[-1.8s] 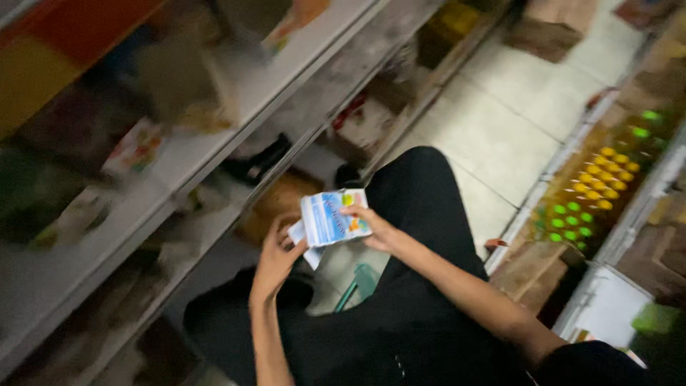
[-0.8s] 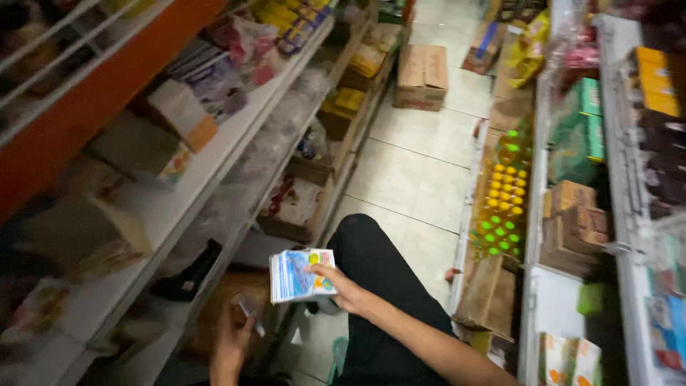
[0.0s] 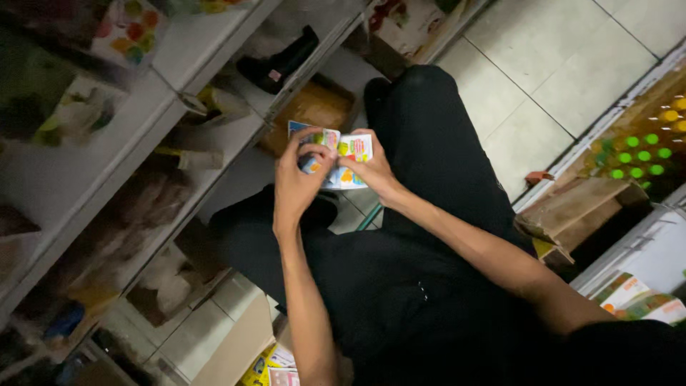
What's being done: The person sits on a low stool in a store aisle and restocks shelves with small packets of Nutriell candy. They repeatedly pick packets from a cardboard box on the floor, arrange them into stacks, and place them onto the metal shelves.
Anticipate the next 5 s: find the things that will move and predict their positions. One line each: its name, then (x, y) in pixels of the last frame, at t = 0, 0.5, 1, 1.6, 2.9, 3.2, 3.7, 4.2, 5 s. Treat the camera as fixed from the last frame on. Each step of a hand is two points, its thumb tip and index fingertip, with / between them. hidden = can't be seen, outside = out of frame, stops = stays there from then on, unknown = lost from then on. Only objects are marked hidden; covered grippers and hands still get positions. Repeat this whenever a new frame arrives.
display carton of blue Nutrijell packets: (343, 161) (349, 159) (332, 164) (320, 170) (327, 341) (331, 335) (334, 334) (352, 297) (328, 316)
single blue Nutrijell packet: (313, 145) (326, 150) (322, 159) hidden hidden hidden hidden hidden hidden
left hand: (332, 155)/(320, 130) (340, 157)/(311, 113) (335, 165)/(286, 115) (322, 178)/(274, 141) (361, 334)/(340, 305) (341, 336)/(326, 323) (347, 333)/(324, 313) (335, 337)/(304, 325) outside/(276, 370)
right hand: (339, 162)/(350, 138) (342, 158)/(353, 133) (336, 165)/(346, 136) (326, 170)/(326, 146) (324, 339)/(302, 334) (328, 325)/(301, 333) (331, 334)/(307, 328) (349, 284)/(342, 297) (333, 289)/(319, 303)

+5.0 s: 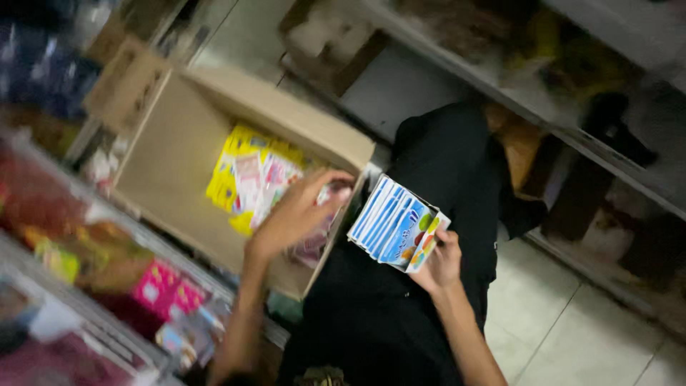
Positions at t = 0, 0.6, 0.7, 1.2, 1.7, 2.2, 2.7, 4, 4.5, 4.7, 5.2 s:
display carton of blue Nutrijell packets: (398, 224) (448, 263) (457, 265) (518, 269) (599, 173) (553, 100) outside outside stops
left hand: (343, 201)/(345, 182) (460, 256)/(454, 237) (474, 264)/(467, 241) (556, 315)/(558, 252) (578, 225)/(611, 138) (608, 169)/(570, 87) (614, 14)/outside (577, 51)/outside (456, 175)/(456, 140) (507, 185)/(518, 155) outside
right hand: (438, 227)/(404, 213) (472, 301)/(497, 274) (478, 315)/(503, 283) (542, 333)/(581, 272) (615, 236)/outside (611, 209)/outside (655, 107)/outside (540, 117)/(610, 82) (466, 280)/(439, 239) (574, 277)/(543, 222) outside

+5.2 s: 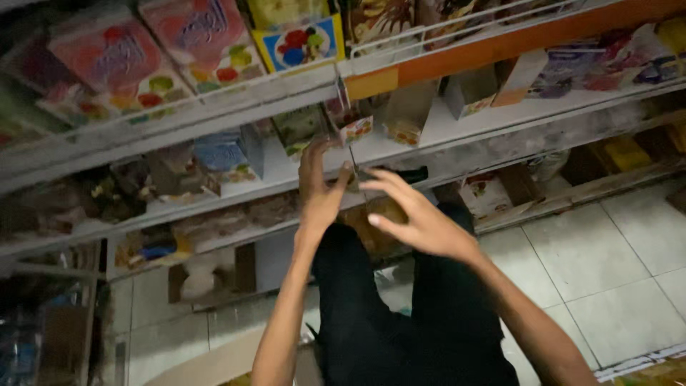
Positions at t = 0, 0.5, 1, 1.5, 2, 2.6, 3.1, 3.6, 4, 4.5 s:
display carton of pink Nutrijell packets: (349, 118) (353, 139) (326, 178) (264, 380) outside outside (317, 366) (331, 374) (400, 281) (429, 270)
single pink Nutrijell packet: hidden hidden hidden hidden hidden hidden outside outside (312, 311) (367, 229)
left hand: (347, 165)/(335, 143) (354, 155)/(332, 146) (304, 195)/(288, 172) outside/(232, 382) outside outside outside outside (308, 308)/(308, 286) (371, 220)/(367, 214)
right hand: (373, 222)/(364, 186) (364, 156)/(368, 135) (341, 213)/(338, 188) outside/(260, 347) outside/(304, 379) outside/(301, 364) outside/(325, 343) outside/(341, 334) (416, 312)/(415, 267) (432, 297)/(457, 254)

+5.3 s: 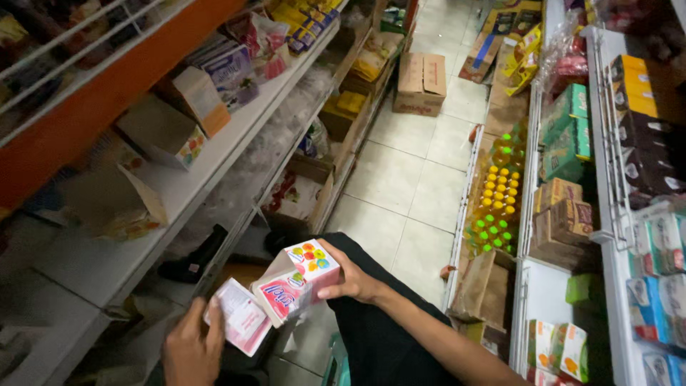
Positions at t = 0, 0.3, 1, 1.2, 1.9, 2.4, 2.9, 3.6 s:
display carton of pink Nutrijell packets: (297, 280) (298, 279) (320, 275) (319, 280) (296, 305) (273, 296) outside outside
single pink Nutrijell packet: (240, 316) (228, 305) (280, 267) (297, 285) (278, 305) (253, 302) outside hidden
left hand: (213, 306)/(206, 308) (202, 296)/(199, 299) (288, 275)/(280, 271) (316, 292)/(306, 283) (297, 306)/(250, 267) (273, 299)/(226, 270) outside outside
right hand: (322, 299)/(313, 244) (324, 294)/(307, 250) (336, 294)/(327, 251) (333, 303)/(326, 256) (315, 329)/(300, 275) (301, 317)/(280, 269) outside/(261, 377) outside

